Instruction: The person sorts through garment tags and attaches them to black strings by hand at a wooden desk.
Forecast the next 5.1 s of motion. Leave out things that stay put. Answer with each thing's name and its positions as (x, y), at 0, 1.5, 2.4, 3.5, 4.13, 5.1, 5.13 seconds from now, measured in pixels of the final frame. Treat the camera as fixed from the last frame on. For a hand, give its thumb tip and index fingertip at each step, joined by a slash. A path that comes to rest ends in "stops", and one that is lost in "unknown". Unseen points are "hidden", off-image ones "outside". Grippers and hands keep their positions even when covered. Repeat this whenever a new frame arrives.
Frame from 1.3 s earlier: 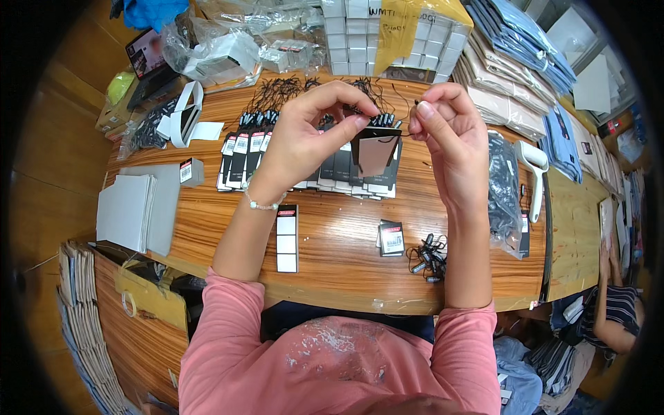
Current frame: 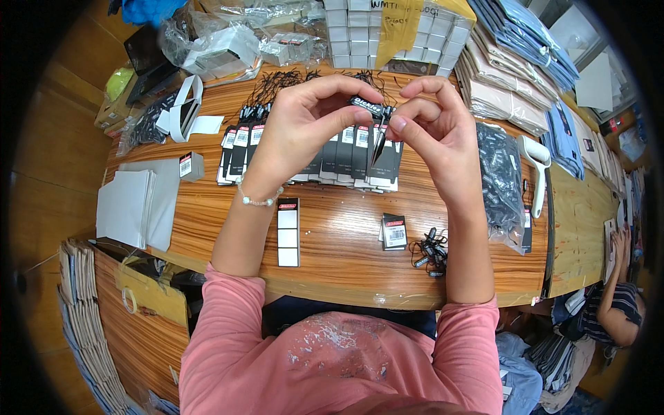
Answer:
black hang tag set with barcode card, white label and string: (380, 141) (351, 150) (376, 138) (393, 135) (371, 149) (284, 120) (303, 126)
left hand: (366, 115)/(374, 97) (354, 107)/(364, 87) (382, 126)/(392, 88) (383, 162)/(398, 104) (384, 141)/(395, 104) (301, 96)/(304, 78) (309, 102)/(312, 84)
right hand: (396, 120)/(405, 94) (355, 124)/(343, 112) (427, 86)/(402, 85) (420, 95)/(391, 101) (421, 90)/(417, 76) (322, 43)/(316, 39) (327, 49)/(320, 44)

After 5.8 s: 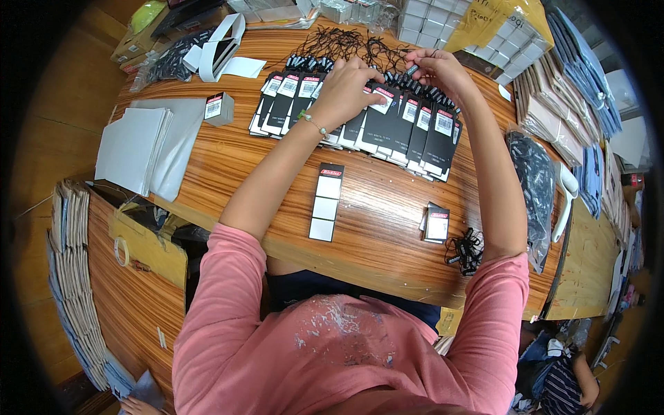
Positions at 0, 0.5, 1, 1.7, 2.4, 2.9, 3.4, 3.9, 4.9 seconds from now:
stack of black Dickies logo tags: (223, 54) (223, 54) (223, 54) (223, 54) (222, 53) (222, 53) (223, 50) (223, 35) (389, 253)
left hand: (383, 102)/(379, 81) (382, 82)/(371, 63) (375, 57)/(367, 41) (439, 215)/(437, 183) (233, 46)/(231, 42) (227, 64)/(209, 46) (230, 55)/(213, 43) (231, 38)/(226, 29) (396, 244)/(394, 210)
right hand: (416, 59)/(409, 57) (403, 51)/(399, 51) (418, 45)/(415, 42) (485, 271)/(488, 262) (531, 265)/(527, 260) (534, 270)/(530, 266) (531, 266)/(526, 262) (529, 273)/(525, 268) (387, 289)/(409, 255)

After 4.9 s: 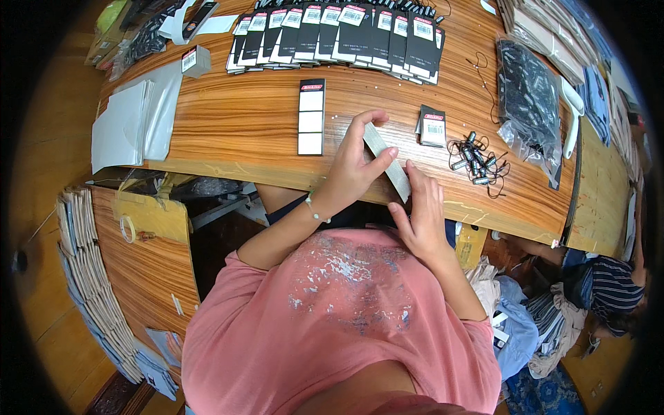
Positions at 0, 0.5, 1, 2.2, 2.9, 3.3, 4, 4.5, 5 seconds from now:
stack of black Dickies logo tags: (387, 162) (378, 135) (374, 129) stops
black hang tag with barcode card: hidden hidden hidden (432, 101) (442, 132) (431, 90) (439, 54) (435, 54) (431, 20)
black string with plastic seal: hidden hidden hidden hidden (483, 122) (467, 69) (475, 9) (478, 8) (498, 30)
left hand: (392, 151)/(383, 114) (377, 116)/(394, 95) (364, 65)/(372, 28) (432, 80)/(441, 56) (454, 114)/(465, 112) (437, 69)/(445, 65) (439, 26)/(449, 21) (430, 28)/(441, 20) (424, 3)/outside
right hand: (392, 204)/(408, 161) (390, 186)/(402, 148) (476, 199)/(484, 172) (489, 124)/(501, 100) (490, 126)/(494, 123) (515, 84)/(511, 73) unknown

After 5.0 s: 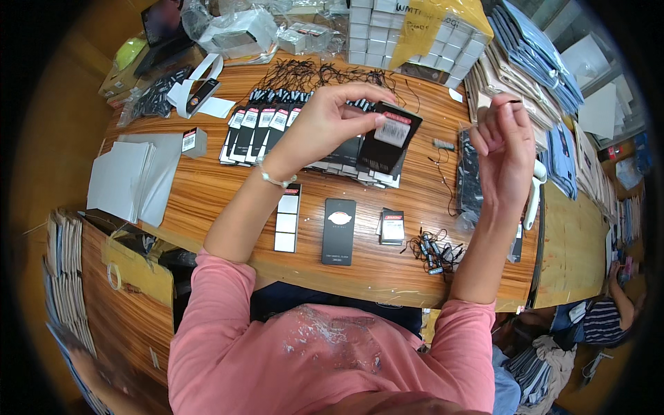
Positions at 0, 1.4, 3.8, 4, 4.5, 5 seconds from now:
black hang tag with barcode card: (388, 138) (395, 128) (411, 140) (421, 175) (402, 205) (396, 223)
black string with plastic seal: (443, 144) (402, 165) (402, 146) (418, 184) (425, 193) (429, 184)
narrow white label tag with red and black top: (287, 218) (287, 218) (287, 218) (287, 218) (286, 217) (290, 205)
left hand: (383, 122)/(392, 106) (388, 121)/(392, 103) (390, 142)/(403, 130) (395, 171)/(406, 163) (283, 208)/(282, 179) (284, 181)/(280, 166)
right hand: (508, 108)/(496, 100) (408, 122)/(410, 126) (439, 116)/(427, 119) (495, 107)/(480, 101) (470, 153)/(449, 144) (423, 167)/(410, 163)

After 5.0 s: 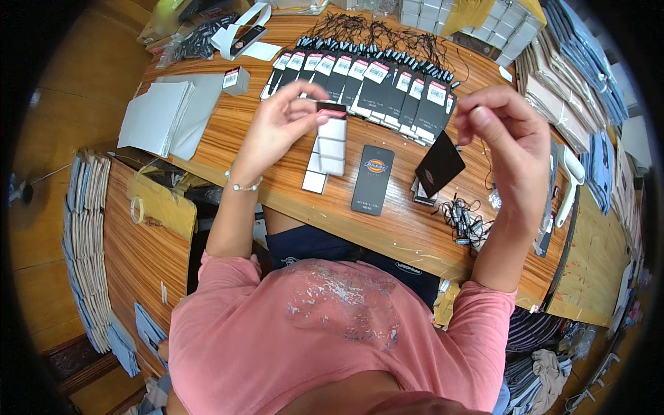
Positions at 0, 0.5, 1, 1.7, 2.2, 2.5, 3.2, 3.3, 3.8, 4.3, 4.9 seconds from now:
black hang tag with barcode card: (440, 164) (461, 129) (456, 129) (457, 127) (438, 126) (467, 117) (480, 148) (481, 134) (438, 111) (436, 80) (433, 82)
black string with plastic seal: (478, 134) (482, 131) (452, 119) (478, 101) (495, 90) (503, 84) (500, 94) (499, 89) (497, 93) (447, 76) (455, 77)
narrow white label tag with red and black top: (331, 139) (470, 84) (475, 71) (476, 72) (424, 24) (434, 40) (509, 123) (506, 140) (479, 125) (465, 91) (476, 95)
left hand: (327, 116)/(325, 101) (453, 80)/(454, 56) (452, 84)/(464, 70) (452, 88)/(466, 76) (451, 100)/(470, 91) (457, 91)/(468, 82) (474, 107)/(479, 92) (482, 124)/(484, 97) (468, 130)/(477, 99) (447, 102)/(439, 61) (460, 103)/(452, 40)
right hand: (474, 110)/(462, 105) (476, 88)/(481, 83) (478, 86)/(489, 71) (477, 84)/(490, 63) (490, 72)/(480, 67) (562, 86)/(553, 81) (557, 89)/(548, 77) (556, 87)/(546, 75) (560, 85)/(552, 77) (502, 69)/(493, 68) (534, 74)/(523, 70)

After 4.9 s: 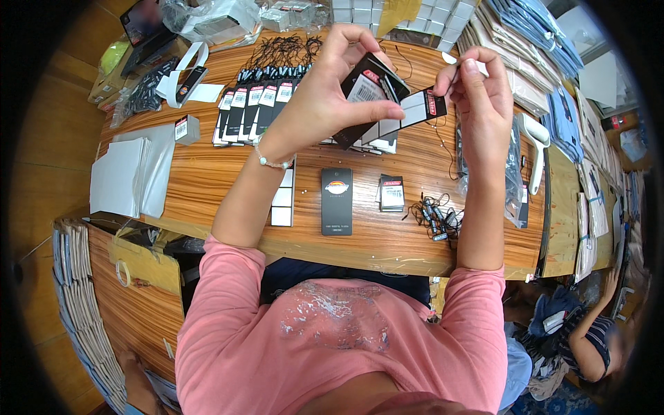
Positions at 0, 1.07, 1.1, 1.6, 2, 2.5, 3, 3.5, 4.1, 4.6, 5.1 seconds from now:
black hang tag with barcode card: (366, 100) (389, 89) (388, 92) (389, 105) (383, 95) (388, 100) (387, 96) (394, 111) (384, 112) (383, 126) (392, 126)
black string with plastic seal: (388, 87) (380, 63) (380, 62) (382, 68) (375, 61) (378, 68) (375, 68) (384, 78) (376, 62) (386, 76) (392, 85)
narrow white label tag with red and black top: (405, 113) (421, 112) (423, 105) (405, 128) (394, 113) (401, 116) (395, 104) (396, 128) (392, 114) (393, 126) (395, 138)
left hand: (399, 113)/(378, 50) (370, 63)/(377, 49) (369, 62)/(375, 48) (374, 68)/(382, 53) (372, 56)/(378, 49) (372, 71)/(383, 62) (377, 72)/(377, 57) (387, 90)/(390, 71) (384, 73)/(384, 53) (386, 84)/(389, 64) (386, 90)/(394, 73)
right hand: (471, 60)/(459, 59) (508, 67)/(495, 62) (509, 67)/(497, 61) (477, 65)/(466, 56) (473, 68)/(468, 51) (482, 73)/(471, 53) (485, 75)/(475, 55) (441, 73)/(433, 66) (417, 84)/(414, 79) (420, 86)/(422, 68) (418, 95)/(427, 81)

